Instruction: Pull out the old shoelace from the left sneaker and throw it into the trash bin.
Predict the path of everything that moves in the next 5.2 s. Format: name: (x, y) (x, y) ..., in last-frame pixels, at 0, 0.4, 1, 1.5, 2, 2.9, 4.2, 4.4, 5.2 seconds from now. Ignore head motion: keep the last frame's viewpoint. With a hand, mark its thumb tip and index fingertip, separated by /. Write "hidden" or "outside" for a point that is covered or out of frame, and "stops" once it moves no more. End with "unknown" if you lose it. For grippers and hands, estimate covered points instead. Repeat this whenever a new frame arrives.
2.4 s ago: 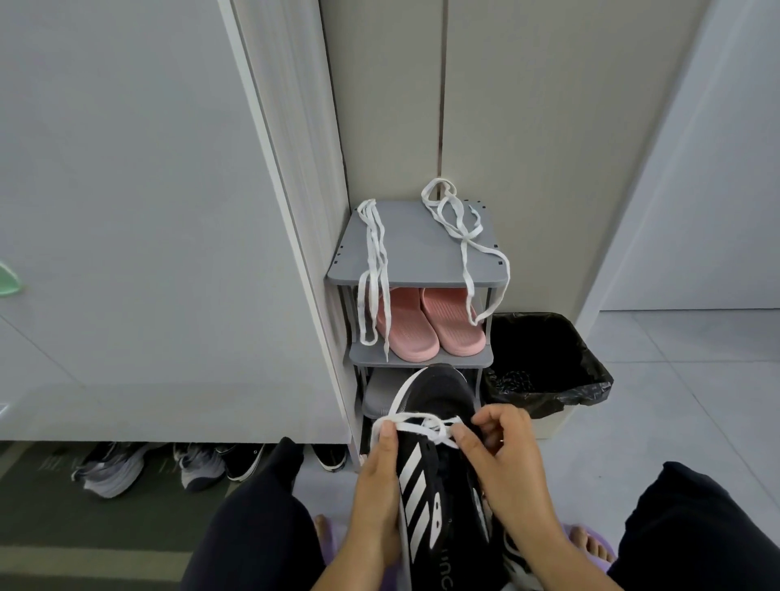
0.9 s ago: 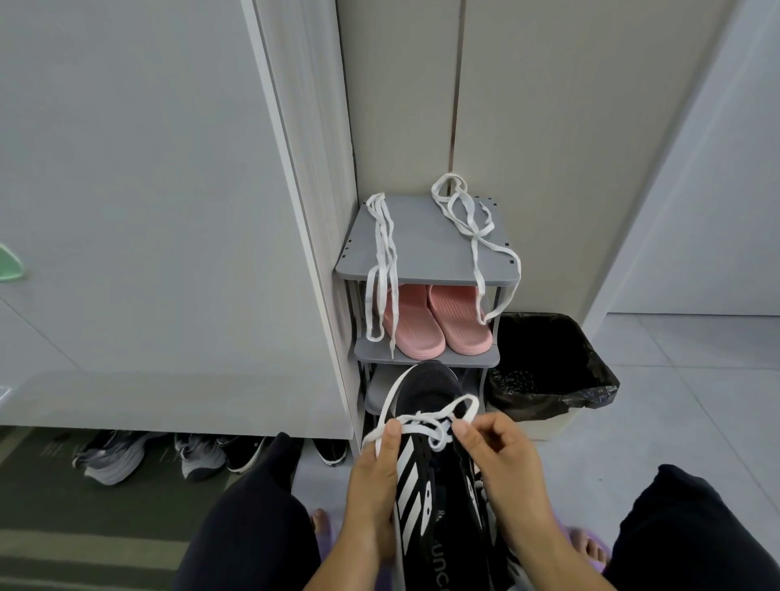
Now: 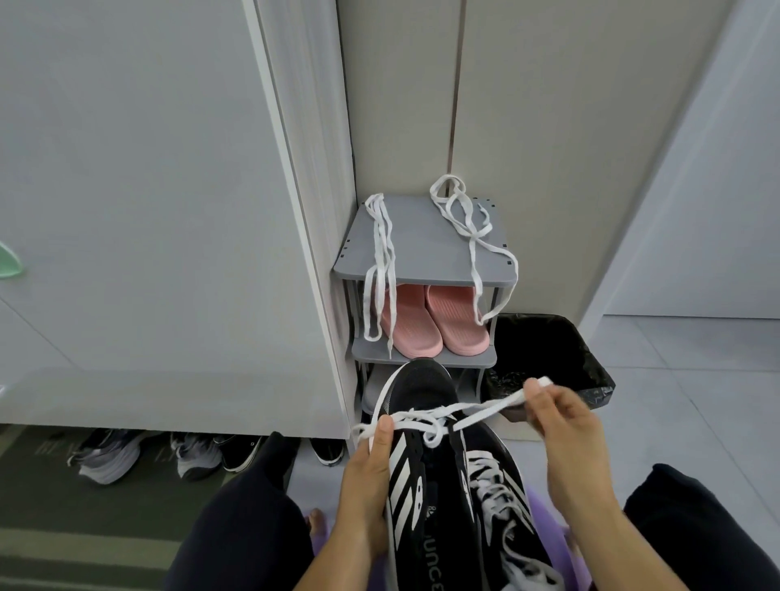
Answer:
black sneaker with white stripes: (429, 487) (431, 489) (426, 483) (432, 487) (431, 483) (429, 495) (439, 498) (442, 499) (442, 511)
old white shoelace: (441, 418) (443, 421) (442, 418) (446, 420) (445, 418) (435, 417) (438, 436) (443, 437) (442, 445)
left hand: (392, 412)/(409, 422) (393, 412)/(412, 422) (390, 410)/(413, 423) (395, 411)/(419, 425) (392, 410)/(418, 422) (390, 407)/(411, 418) (399, 409)/(428, 421) (403, 412)/(429, 418) (414, 420)/(434, 436)
right hand: (515, 383)/(516, 402) (506, 391)/(500, 403) (525, 381)/(523, 386) (519, 385)/(523, 401) (526, 383)/(522, 393) (538, 385)/(539, 393) (447, 433)/(432, 440) (477, 419)/(479, 419) (470, 421)/(470, 431)

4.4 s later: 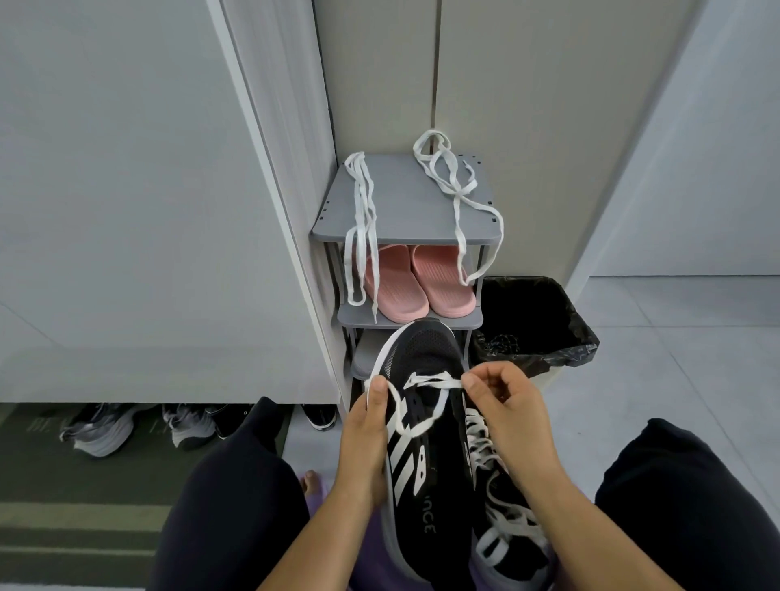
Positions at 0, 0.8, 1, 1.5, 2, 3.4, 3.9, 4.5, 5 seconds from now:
old white shoelace: (427, 395) (426, 403) (431, 397) (423, 399) (420, 396) (433, 376) (431, 379) (438, 377) (442, 373)
left hand: (386, 373)/(413, 378) (397, 380)/(419, 395) (402, 382)/(420, 401) (396, 382)/(404, 414) (394, 377)/(401, 408) (383, 380)/(408, 399) (380, 379)/(405, 402) stops
right hand: (460, 376)/(462, 376) (453, 378)/(453, 388) (457, 368)/(459, 375) (445, 385)/(452, 390) (442, 383)/(453, 382) (445, 382)/(448, 377) (465, 359)/(459, 391) (484, 349)/(477, 371) (511, 338)/(509, 350)

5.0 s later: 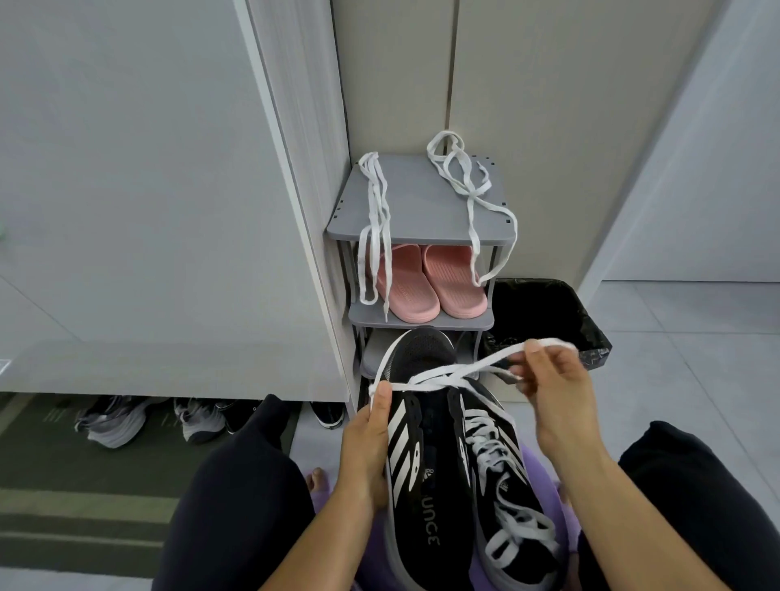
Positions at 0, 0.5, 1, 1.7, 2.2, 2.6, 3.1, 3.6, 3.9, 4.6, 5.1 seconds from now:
black sneaker with white stripes: (425, 458) (424, 457) (433, 462) (433, 464) (434, 463) (431, 457) (432, 458) (438, 461) (428, 470) (406, 492) (404, 500)
old white shoelace: (453, 373) (453, 372) (448, 382) (451, 383) (448, 380) (452, 375) (458, 374) (462, 374) (458, 386) (434, 418) (437, 413)
left hand: (390, 379)/(415, 405) (389, 377)/(413, 401) (403, 377)/(416, 407) (403, 381)/(421, 402) (402, 381)/(422, 400) (393, 376)/(416, 399) (397, 377)/(417, 400) (408, 381)/(413, 406) (405, 385)/(410, 413) (402, 413)/(378, 417) (434, 446)/(438, 437)
right hand: (524, 339)/(522, 351) (536, 338)/(534, 341) (480, 361)/(487, 376) (489, 360)/(489, 367) (468, 370)/(476, 384) (500, 346)/(497, 364) (475, 360)/(480, 379) (493, 353)/(491, 363) (473, 365)/(486, 385) (447, 405)/(462, 417) (458, 386)/(469, 398)

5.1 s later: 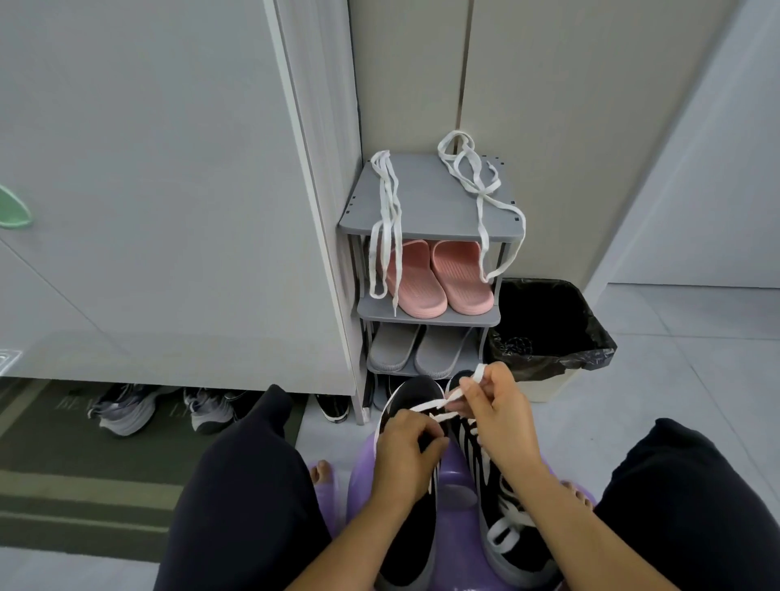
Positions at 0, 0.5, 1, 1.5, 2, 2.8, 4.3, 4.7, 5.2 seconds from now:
black sneaker with white stripes: (409, 487) (406, 483) (406, 482) (406, 483) (407, 482) (436, 458) (489, 467) stops
old white shoelace: (444, 405) (440, 409) (422, 389) (432, 404) (428, 398) (450, 389) (486, 391) (447, 387) (445, 396)
left hand: (439, 437)/(444, 428) (409, 417)/(407, 414) (380, 374)/(383, 376) (401, 404)/(407, 409) (398, 360)/(401, 370) (409, 366)/(413, 374) (457, 369)/(448, 376) (420, 335)/(425, 354) (459, 358)/(444, 364)
right hand: (465, 379)/(475, 390) (426, 425)/(447, 419) (419, 447)/(444, 400) (418, 450)/(427, 443) (399, 468)/(407, 435) (425, 444)/(449, 413) (469, 430)/(485, 410) (468, 434)/(488, 411) (464, 428)/(489, 411)

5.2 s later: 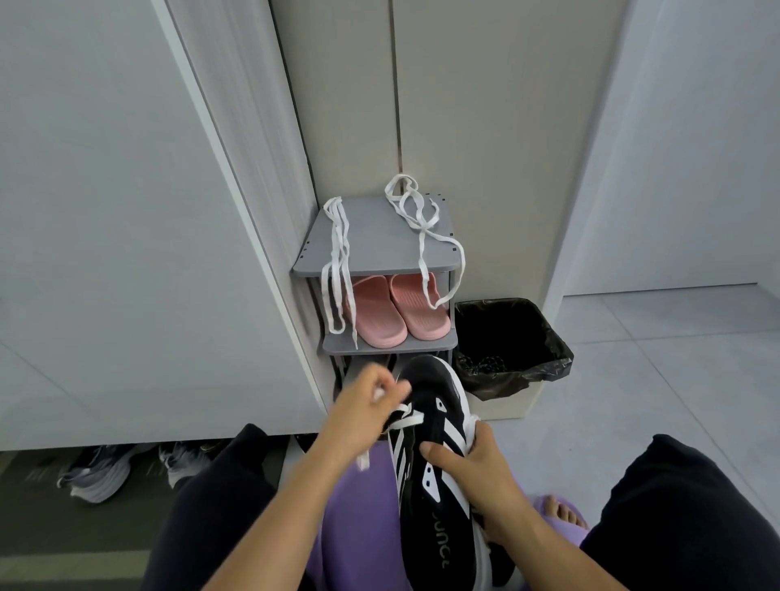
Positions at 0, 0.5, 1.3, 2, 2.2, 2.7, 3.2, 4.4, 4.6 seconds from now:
black sneaker with white stripes: (436, 480) (438, 476) (442, 488) (381, 512) (395, 520) stops
old white shoelace: (397, 419) (393, 420) (341, 363) (362, 391) (380, 414) (391, 418) (399, 407) (406, 407) (428, 421)
left hand: (407, 382)/(395, 389) (395, 396)/(395, 410) (320, 325)/(322, 328) (377, 317)/(378, 334) (400, 327)/(390, 359) (395, 358)/(415, 368) (402, 330)/(403, 361) (396, 348)/(397, 353) (422, 372)/(435, 395)
right hand: (418, 448)/(443, 429) (422, 448)/(444, 423) (430, 456)/(447, 435) (386, 463)/(393, 455) (424, 404)/(419, 411) (401, 373)/(395, 407) (395, 408)/(376, 420) (415, 390)/(399, 410) (419, 382)/(393, 394)

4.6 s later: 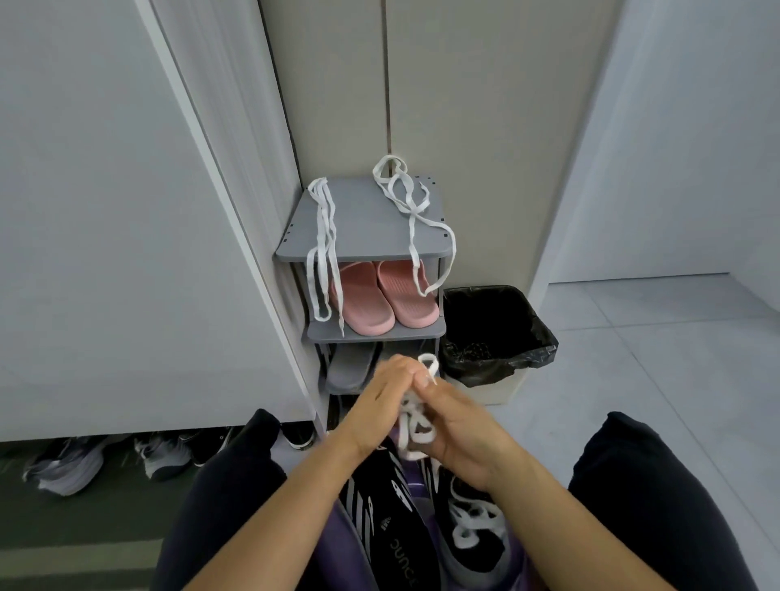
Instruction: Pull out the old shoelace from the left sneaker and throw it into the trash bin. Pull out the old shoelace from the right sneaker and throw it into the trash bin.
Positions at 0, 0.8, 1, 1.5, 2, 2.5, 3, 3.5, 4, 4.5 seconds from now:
old white shoelace: (417, 412) (466, 319) (461, 350) stops
black sneaker with white stripes: (467, 502) (467, 502) (467, 502) (456, 487) stops
old white shoelace: (475, 517) (475, 517) (475, 517) (475, 517) (447, 462) (449, 463) (452, 462) (453, 461) (454, 460) (456, 453)
left hand: (413, 364)/(427, 387) (381, 375)/(384, 378) (378, 373)/(379, 376) (417, 438)/(407, 434) (427, 473)/(415, 449) (446, 468)/(437, 471) (447, 471)/(430, 459) (443, 473)/(424, 475) stops
right hand: (410, 374)/(383, 386) (506, 250)/(517, 245) (486, 329)/(479, 335) (444, 473)/(462, 442) (467, 458)/(465, 455) (459, 458)/(463, 458) (460, 437)/(470, 437) (460, 448)/(477, 459) (479, 437)/(495, 449) (507, 403)/(510, 417)

